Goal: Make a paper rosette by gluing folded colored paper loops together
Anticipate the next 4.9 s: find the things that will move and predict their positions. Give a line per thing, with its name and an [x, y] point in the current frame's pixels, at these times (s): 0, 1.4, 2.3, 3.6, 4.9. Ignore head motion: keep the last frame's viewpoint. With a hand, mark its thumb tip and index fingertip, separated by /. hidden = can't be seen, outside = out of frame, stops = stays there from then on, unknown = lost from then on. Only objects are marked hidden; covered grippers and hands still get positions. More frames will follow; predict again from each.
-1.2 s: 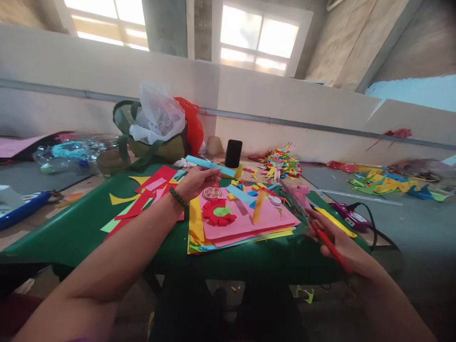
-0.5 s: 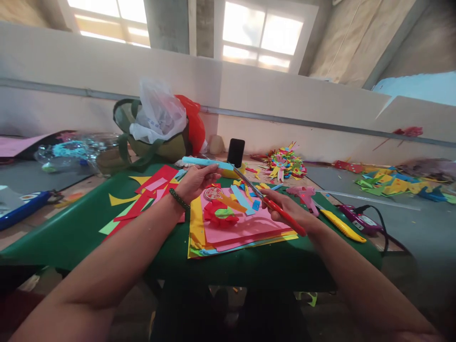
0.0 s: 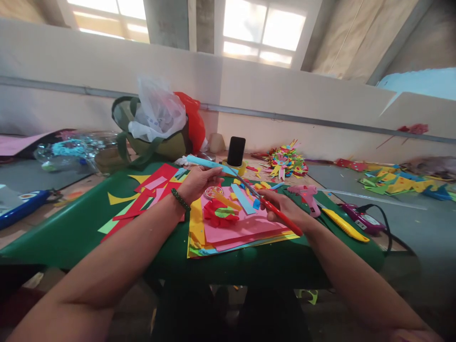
scissors with red and yellow handles: [262, 200] [262, 202] [262, 201] [285, 214] [304, 213]
light blue paper strip: [212, 165] [212, 167] [213, 167] [223, 160] [233, 169]
left hand: [222, 170]/[222, 171] [225, 170]/[223, 172] [224, 171]/[224, 172] [233, 180]/[230, 176] unknown
right hand: [258, 216]/[249, 194] [262, 217]/[250, 198] [258, 216]/[252, 199] [289, 216]/[285, 211] [235, 186]/[230, 192]

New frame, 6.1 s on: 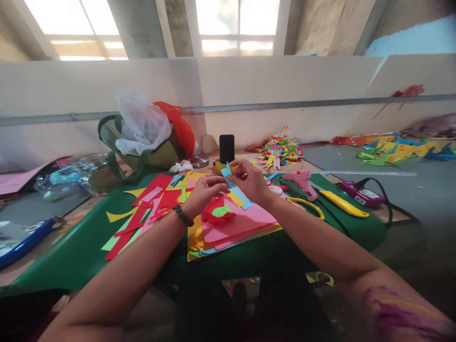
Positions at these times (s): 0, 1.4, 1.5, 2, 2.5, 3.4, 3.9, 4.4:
light blue paper strip: [228, 175] [229, 177] [229, 177] [228, 180] [229, 179] [218, 186] [219, 186] [222, 177]
left hand: [233, 186]/[230, 186] [231, 181]/[230, 182] [226, 178]/[228, 181] [229, 179]/[229, 184] [229, 179]/[229, 186] [227, 178]/[223, 178] stops
right hand: [226, 177]/[229, 168] [227, 173]/[225, 173] [228, 175]/[224, 174] [229, 174]/[224, 173] [228, 172]/[228, 172] [221, 192]/[218, 177] [226, 185]/[216, 189] [218, 185]/[222, 184]

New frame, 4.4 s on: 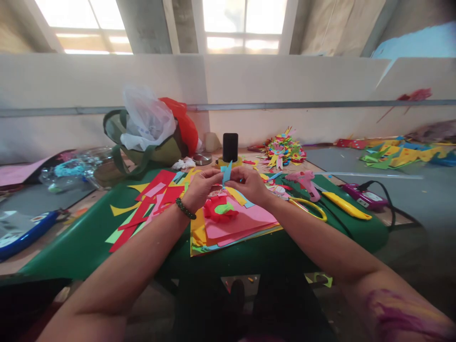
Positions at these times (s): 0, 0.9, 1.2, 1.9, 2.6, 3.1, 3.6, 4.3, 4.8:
right hand: [222, 182]/[225, 181] [227, 181]/[236, 189] [228, 182]/[235, 189] [227, 183]/[235, 191] [217, 188]/[226, 185] [217, 190]/[227, 189] [219, 193]/[228, 180] [218, 188]/[220, 187] [217, 186]/[227, 178]

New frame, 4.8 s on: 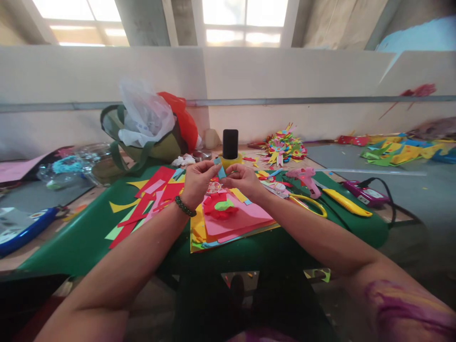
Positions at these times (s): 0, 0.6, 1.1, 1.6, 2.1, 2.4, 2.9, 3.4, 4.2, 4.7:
left hand: [226, 166]/[218, 170] [228, 167]/[220, 171] [225, 166]/[216, 171] [232, 172]/[222, 175] [229, 171]/[223, 176] [231, 172]/[227, 178] [231, 170]/[228, 179] [233, 172]/[227, 178] [232, 179]/[226, 180] [229, 175]/[220, 175]
right hand: [217, 183]/[227, 175] [215, 185]/[226, 176] [229, 176]/[224, 172] [222, 173]/[226, 177] [223, 177]/[228, 178] [223, 176]/[229, 179] [223, 176]/[234, 172] [227, 177]/[232, 170] [228, 179]/[228, 174] [302, 197]/[294, 196]

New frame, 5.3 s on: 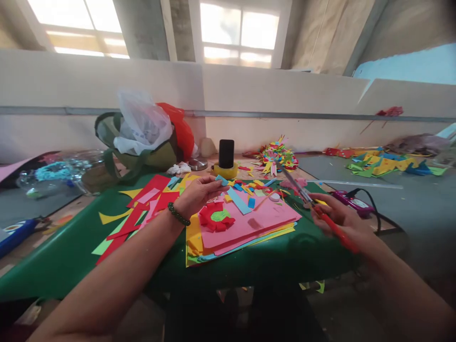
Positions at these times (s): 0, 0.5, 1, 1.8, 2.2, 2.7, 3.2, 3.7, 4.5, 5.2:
scissors with red and yellow handles: [315, 207] [254, 190] [246, 191] [244, 192] [245, 192] [247, 193] [250, 195] [272, 193] [297, 208] [297, 208]
light blue paper strip: [222, 181] [210, 173] [214, 174] [216, 178] [216, 178] [219, 179] [220, 180] [215, 177] [213, 174] [222, 182]
left hand: [223, 182]/[219, 181] [214, 174]/[210, 174] [217, 176]/[213, 176] [219, 180]/[216, 179] [217, 180]/[218, 179] [220, 180]/[219, 180] [220, 181]/[218, 181] [216, 176]/[213, 176] [222, 180]/[213, 176] [224, 179]/[223, 178]
right hand: [311, 218]/[304, 197] [245, 200]/[240, 182] [243, 211]/[237, 186] [243, 216]/[239, 190] [243, 214]/[240, 191] [243, 211]/[241, 193] [243, 203]/[243, 192] [267, 198]/[266, 188] unknown

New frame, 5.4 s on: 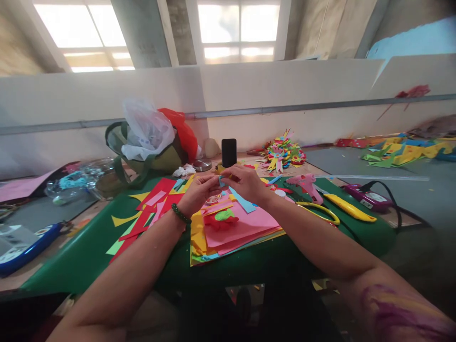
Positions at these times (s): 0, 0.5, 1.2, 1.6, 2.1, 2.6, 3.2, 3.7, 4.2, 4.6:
light blue paper strip: [222, 181] [219, 178] [219, 177] [217, 177] [217, 178] [226, 192] [226, 173] [227, 174] [227, 179] [227, 183]
left hand: [224, 178]/[223, 178] [222, 178]/[219, 176] [221, 176]/[215, 179] [218, 174]/[211, 177] [214, 171]/[207, 173] [222, 178]/[215, 178] [226, 190]/[229, 181] [219, 186]/[226, 186] [228, 189]/[230, 184] [230, 190]/[227, 196]
right hand: [222, 178]/[218, 177] [223, 178]/[221, 180] [219, 185]/[222, 176] [216, 183]/[216, 183] [220, 197]/[217, 192] [217, 185]/[224, 191] [218, 178]/[227, 183] [224, 176]/[223, 173] [229, 175]/[223, 175] [228, 178]/[228, 178]

